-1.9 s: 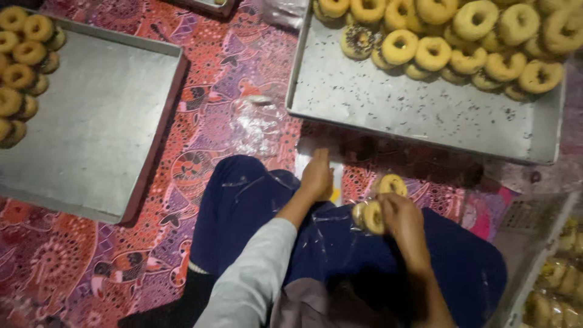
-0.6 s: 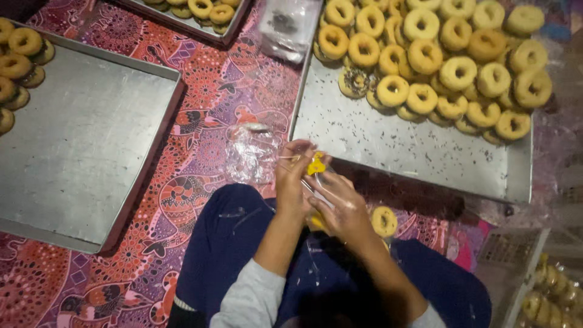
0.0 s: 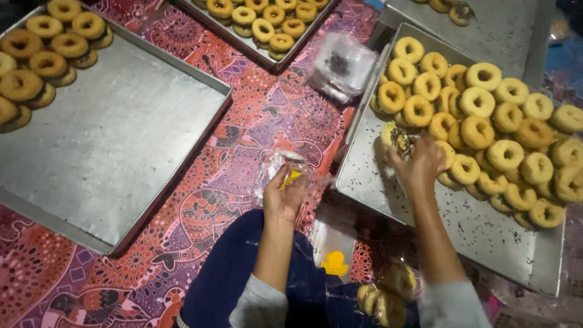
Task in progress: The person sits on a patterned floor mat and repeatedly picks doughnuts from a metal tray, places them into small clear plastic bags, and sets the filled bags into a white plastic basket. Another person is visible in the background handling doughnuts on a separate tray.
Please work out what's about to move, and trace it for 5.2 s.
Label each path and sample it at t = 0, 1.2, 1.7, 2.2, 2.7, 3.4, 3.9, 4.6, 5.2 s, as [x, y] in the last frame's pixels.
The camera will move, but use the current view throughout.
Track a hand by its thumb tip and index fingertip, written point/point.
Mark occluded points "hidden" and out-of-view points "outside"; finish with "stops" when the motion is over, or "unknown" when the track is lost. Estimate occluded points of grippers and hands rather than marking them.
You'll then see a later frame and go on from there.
chocolate sprinkle doughnut: [397, 139] [317, 279] [278, 325] [278, 311] [279, 303] [356, 287] [403, 322] stops
chocolate sprinkle doughnut: [443, 155] [443, 155] [443, 155] [443, 155] [443, 155] [443, 155] [443, 155] [443, 155] [430, 160]
clear plastic bag with yellow logo: [293, 178] [309, 267] [279, 308] [279, 297] [279, 297] [354, 286] hidden hidden [400, 321]
clear plastic bag with yellow logo: hidden hidden hidden hidden hidden hidden [333, 267] [394, 272] [332, 214]
left hand: [284, 170]/[286, 167] [317, 302]/[323, 294] [275, 290]/[279, 282] [267, 301]/[272, 290] [253, 288]/[260, 288] [334, 275]/[329, 268] [339, 270]/[342, 262] [388, 301]/[387, 278] [311, 193]/[321, 195]
right hand: [387, 155]/[410, 144] [324, 285]/[327, 259] [287, 316]/[288, 303] [301, 305]/[303, 273] [302, 287]/[289, 281] [366, 279]/[366, 270] [380, 278]/[391, 264] [389, 292]/[397, 270] [443, 173]/[432, 152]

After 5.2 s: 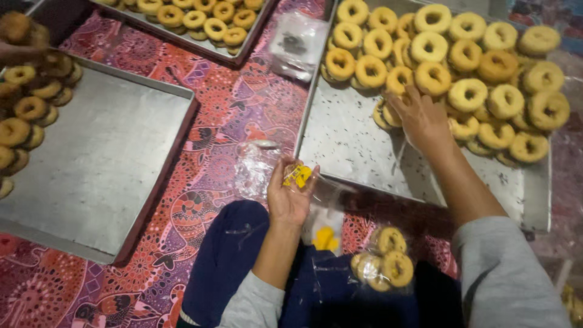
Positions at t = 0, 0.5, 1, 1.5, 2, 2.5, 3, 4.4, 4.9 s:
chocolate sprinkle doughnut: [395, 109] [356, 215] [342, 210] [317, 214] [265, 294] [266, 282] [262, 290] [271, 272] [371, 303]
clear plastic bag with yellow logo: [302, 179] [295, 175] [336, 199] [317, 214] [267, 280] [269, 269] [261, 285] [271, 271] [371, 302]
left hand: [279, 163]/[287, 163] [268, 168]/[283, 160] [354, 232]/[347, 206] [341, 293]/[337, 264] [258, 262]/[262, 257] [254, 272]/[258, 261] [236, 267]/[248, 261] [247, 297]/[248, 303] [355, 304]/[355, 297]
right hand: [407, 119]/[392, 100] [343, 224]/[366, 187] [344, 227]/[365, 196] [332, 238]/[337, 203] [271, 286]/[274, 280] [305, 241]/[306, 230] [274, 268]/[265, 262] [297, 281]/[298, 284] [368, 303]/[367, 278]

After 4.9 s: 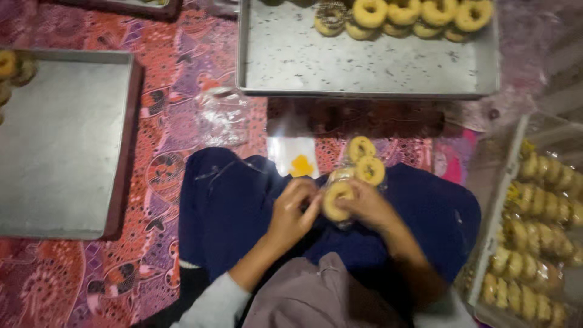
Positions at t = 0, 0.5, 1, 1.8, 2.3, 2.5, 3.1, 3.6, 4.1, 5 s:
chocolate sprinkle doughnut: [370, 170] [374, 166] [374, 192] [501, 215] [511, 213] stops
chocolate sprinkle doughnut: [339, 200] [428, 224] [385, 197] [498, 213] [506, 210] stops
doughnut in clear bag: [347, 179] hidden hidden [378, 174] [378, 169] [430, 188] [528, 180] stops
doughnut in clear bag: [361, 149] [361, 149] [361, 149] [361, 149] [361, 149] [361, 149] [363, 151] [328, 141] [351, 162] [426, 192]
doughnut in clear bag: hidden hidden hidden hidden hidden hidden hidden [362, 145] [381, 135] [381, 135]
clear plastic bag with yellow logo: [370, 170] [376, 168] [381, 191] [504, 214] [541, 196] [541, 196] hidden hidden hidden hidden
clear plastic bag with yellow logo: [339, 200] [425, 223] [382, 196] [498, 214] [506, 207] stops
left hand: [316, 198]/[315, 192] [377, 179]/[389, 152] [370, 162]/[385, 172] [372, 170]/[375, 150] [374, 186]/[382, 157] [417, 196]/[421, 190] [357, 166]/[379, 135] [324, 134]/[333, 130] [337, 142]/[349, 144] [375, 173]/[386, 185]
right hand: [335, 201]/[333, 182] [417, 235]/[429, 208] [376, 208]/[397, 162] [479, 215]/[525, 206] [428, 207]/[451, 176] [417, 197]/[443, 163] [493, 177]/[495, 175] [360, 158]/[364, 129] [386, 170]/[377, 157] [416, 202]/[451, 168]

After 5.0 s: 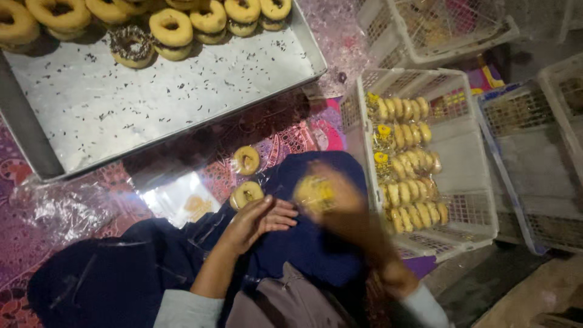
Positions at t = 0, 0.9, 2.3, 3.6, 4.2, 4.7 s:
doughnut in clear bag: [316, 194] hidden [403, 211] stops
doughnut in clear bag: [247, 195] [262, 198] [233, 228] [403, 237] [403, 251] [403, 251]
doughnut in clear bag: [246, 160] [246, 160] hidden [254, 199] [252, 212] [252, 212]
clear plastic bag with yellow logo: hidden hidden hidden hidden [206, 205] [195, 213]
left hand: [267, 196]/[283, 201] [266, 217]/[264, 196] [242, 219]/[246, 190] [242, 194]/[243, 188] [194, 196]/[187, 193] [185, 202]/[187, 202]
right hand: [312, 208]/[324, 165] [385, 164]/[385, 158] [259, 186]/[246, 170] [410, 228]/[412, 219] [392, 161]/[408, 139] [269, 192]/[271, 165]

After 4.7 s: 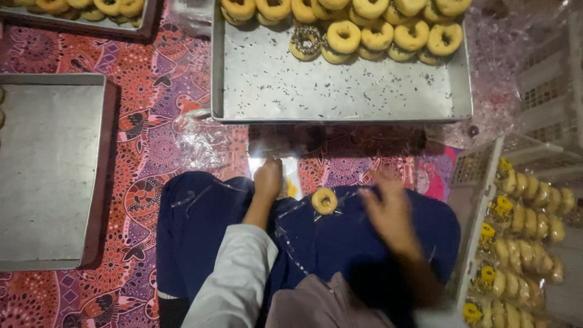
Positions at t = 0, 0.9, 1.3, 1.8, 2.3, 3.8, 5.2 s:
chocolate sprinkle doughnut: [370, 5] [370, 5] [370, 5] [370, 5] outside [192, 250] [228, 220]
clear plastic bag with yellow logo: [281, 179] [278, 172] [278, 147] [261, 129] [225, 102] [206, 232] [230, 217]
left hand: [279, 165]/[279, 166] [260, 159]/[256, 150] [286, 179]/[268, 156] [246, 114]/[244, 109] [196, 96]/[208, 90] [193, 218]/[197, 210] [216, 232]/[216, 237]
right hand: [365, 191]/[378, 168] [306, 181]/[309, 164] [291, 172]/[294, 151] [305, 105]/[302, 104] [322, 24]/outside [192, 232]/[179, 219] [249, 225]/[254, 206]

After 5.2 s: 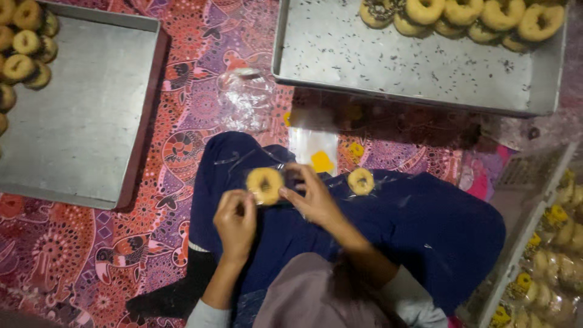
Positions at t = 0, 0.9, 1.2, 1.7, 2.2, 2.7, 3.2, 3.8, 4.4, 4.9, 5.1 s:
chocolate sprinkle doughnut: [264, 185] [455, 228] [384, 192] [447, 267] outside outside outside outside hidden hidden hidden
chocolate sprinkle doughnut: [378, 11] [378, 11] [378, 11] [378, 11] [378, 11] [378, 11] [378, 11] [378, 11] [378, 11] [365, 10] [343, 87]
doughnut in clear bag: [361, 181] [391, 189] [380, 192] [446, 269] outside outside outside outside hidden hidden hidden
clear plastic bag with yellow logo: [264, 183] [448, 227] [378, 191] [441, 266] outside outside outside outside hidden hidden hidden
clear plastic bag with yellow logo: [356, 150] [356, 150] [356, 150] [356, 150] [356, 150] [356, 150] [358, 137] [363, 110] [323, 72] [271, 52] [272, 55]
left hand: [254, 195]/[253, 200] [385, 169]/[402, 177] [383, 176]/[397, 194] [381, 201]/[375, 195] [339, 124]/[334, 122] [340, 118]/[341, 115] [358, 135]/[353, 123] [356, 109]/[354, 105] [308, 51]/[300, 47] [237, 46]/[254, 36] [238, 53]/[255, 41]
right hand: [285, 193]/[291, 175] [441, 230]/[481, 205] [385, 209]/[414, 165] [447, 273]/[474, 241] outside [429, 137]/[433, 132] [377, 138]/[376, 134] [400, 130]/[403, 114] [358, 71]/[356, 67] [343, 21]/outside [326, 89]/[339, 51]

